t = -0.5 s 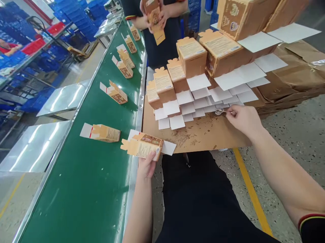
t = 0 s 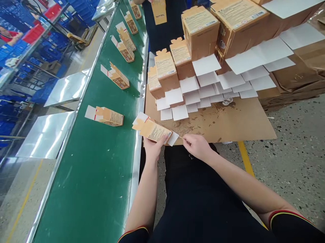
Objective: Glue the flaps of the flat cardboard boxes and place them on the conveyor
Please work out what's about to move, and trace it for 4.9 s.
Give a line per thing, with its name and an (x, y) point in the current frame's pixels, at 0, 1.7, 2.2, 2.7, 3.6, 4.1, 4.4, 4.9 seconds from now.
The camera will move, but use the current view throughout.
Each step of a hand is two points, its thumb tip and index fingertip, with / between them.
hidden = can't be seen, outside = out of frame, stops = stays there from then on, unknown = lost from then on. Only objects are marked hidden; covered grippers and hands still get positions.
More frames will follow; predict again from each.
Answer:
wooden glue swab: (180, 137) hidden hidden (237, 105) (228, 101) (180, 136) (182, 141) (199, 144)
small tan cardboard box: (154, 131) hidden (119, 96) stops
small tan cardboard box: (154, 82) (154, 82) (154, 82) (157, 105) (160, 130) (160, 126) (162, 128) (168, 131)

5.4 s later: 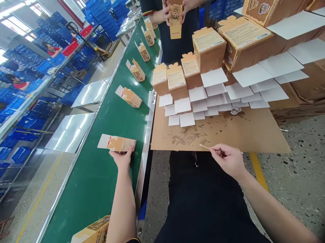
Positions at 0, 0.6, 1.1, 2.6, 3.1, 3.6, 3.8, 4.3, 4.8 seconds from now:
wooden glue swab: (206, 147) (229, 138) (244, 116) (194, 147) (204, 149) (204, 146) (211, 147) (226, 147) (248, 122)
small tan cardboard box: (120, 144) (128, 102) stops
small tan cardboard box: (160, 80) (161, 78) hidden (170, 135) (175, 137) (129, 128) (127, 123) (136, 76) (136, 76)
small tan cardboard box: hidden hidden hidden (165, 92) (165, 92) (165, 92) (165, 92) (153, 106) (141, 121)
left hand: (134, 145)/(113, 147) (151, 75)/(149, 84) unknown
right hand: (210, 148)/(212, 156) (235, 139)/(231, 143) (253, 120)/(248, 123) (200, 151)/(200, 156) (210, 152)/(210, 157) (207, 148)/(211, 153) (217, 149)/(218, 153) (233, 151)/(232, 154) (255, 129)/(253, 131)

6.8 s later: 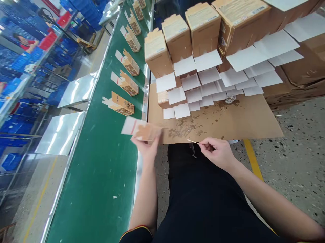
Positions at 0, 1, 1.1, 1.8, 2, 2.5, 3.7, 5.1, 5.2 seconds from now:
wooden glue swab: (193, 142) (215, 132) (217, 132) (242, 96) (234, 98) (194, 133) (197, 148) (225, 140) (218, 141)
small tan cardboard box: (145, 131) (117, 74) stops
small tan cardboard box: (158, 54) (158, 54) (158, 55) (137, 124) (153, 127) (160, 124) (161, 130) (104, 119) (104, 119)
small tan cardboard box: (163, 99) (163, 99) (163, 99) (163, 99) (163, 99) (163, 99) (163, 99) (146, 111) (152, 123)
left hand: (157, 134)/(138, 133) (131, 56)/(141, 68) (145, 45)/(151, 60) (145, 131)/(139, 116) (161, 133)/(152, 123) (170, 131)/(158, 123) (168, 135)/(152, 133) (151, 111)/(151, 110) (154, 122)/(152, 117)
right hand: (201, 144)/(202, 150) (219, 135)/(220, 140) (222, 135)/(222, 140) (247, 102)/(248, 105) (239, 101)/(239, 104) (202, 134)/(203, 139) (205, 151)/(207, 157) (231, 143)/(228, 148) (223, 143)/(223, 149)

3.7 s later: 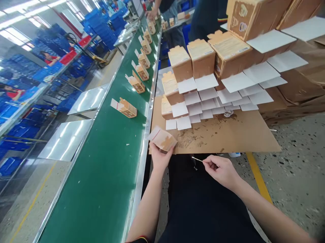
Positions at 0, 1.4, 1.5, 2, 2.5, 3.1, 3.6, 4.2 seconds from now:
wooden glue swab: (198, 159) (225, 152) (218, 153) (186, 144) (194, 155) (197, 163) (200, 159) (209, 153)
small tan cardboard box: (164, 140) (115, 129) stops
small tan cardboard box: (167, 108) (150, 122) (154, 133) (162, 135) (170, 138) (162, 138) (118, 144) (135, 113)
left hand: (170, 146)/(154, 142) (154, 122)/(154, 120) (157, 132)/(155, 127) (169, 139)/(161, 132) (179, 144)/(163, 137) (169, 143)/(154, 139) (131, 143)/(114, 145) (157, 86)/(156, 95)
right hand: (206, 162)/(207, 169) (230, 155)/(228, 161) (223, 155)/(223, 162) (191, 147)/(192, 153) (199, 158)/(202, 165) (202, 165)/(206, 172) (203, 161)/(208, 167) (214, 156)/(216, 163)

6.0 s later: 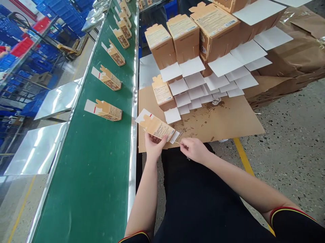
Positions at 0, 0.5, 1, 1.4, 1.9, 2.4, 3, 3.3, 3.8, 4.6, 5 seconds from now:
wooden glue swab: (178, 142) (191, 148) (196, 148) (198, 141) (203, 136) (220, 113) (218, 101) (216, 105) (180, 141) (186, 151) (191, 147)
small tan cardboard box: (157, 128) (167, 130) (115, 143) (97, 145) (106, 84) stops
small tan cardboard box: (163, 92) (163, 92) (163, 92) (163, 92) (163, 92) (161, 95) (149, 126) (154, 124) (157, 127) (166, 131) (95, 147)
left hand: (167, 135)/(155, 128) (173, 140)/(157, 132) (131, 143)/(112, 144) (119, 142)/(101, 145) (110, 144)/(91, 148) (159, 91)/(159, 97) (149, 128)/(147, 121) (159, 128)/(152, 123) (163, 131)/(151, 124) (174, 138)/(158, 134) (120, 141)/(99, 148)
right hand: (182, 144)/(184, 150) (196, 151)/(199, 157) (200, 151)/(205, 158) (203, 144)/(206, 149) (208, 137)/(210, 142) (225, 117)/(225, 122) (221, 103)/(220, 107) (219, 112)/(219, 116) (183, 143)/(186, 149) (191, 154)/(194, 160) (196, 150)/(200, 156)

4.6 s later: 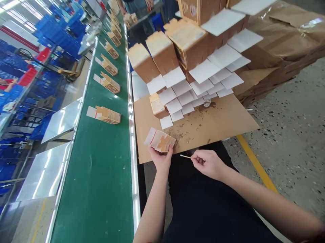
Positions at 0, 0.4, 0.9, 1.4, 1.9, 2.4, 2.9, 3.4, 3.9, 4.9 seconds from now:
wooden glue swab: (186, 157) (191, 153) (202, 146) (209, 144) (217, 113) (211, 102) (181, 147) (185, 155) (194, 159) (191, 156)
small tan cardboard box: (161, 141) (93, 167) (93, 89) stops
small tan cardboard box: (143, 63) (143, 63) (143, 63) (146, 66) (105, 91) (153, 137) (155, 137) (160, 140) (165, 142) (112, 141)
left hand: (172, 145)/(157, 143) (121, 155)/(102, 164) (98, 161)/(78, 171) (145, 58)/(146, 73) (121, 107)/(123, 94) (163, 144)/(157, 136) (167, 142)/(157, 136) unknown
right hand: (191, 160)/(196, 165) (196, 155)/(200, 161) (205, 148)/(210, 155) (213, 146)/(216, 151) (222, 118)/(224, 122) (215, 104)/(215, 107) (186, 150)/(189, 156) (190, 159)/(194, 166) (199, 165)/(206, 172) (194, 157)/(200, 161)

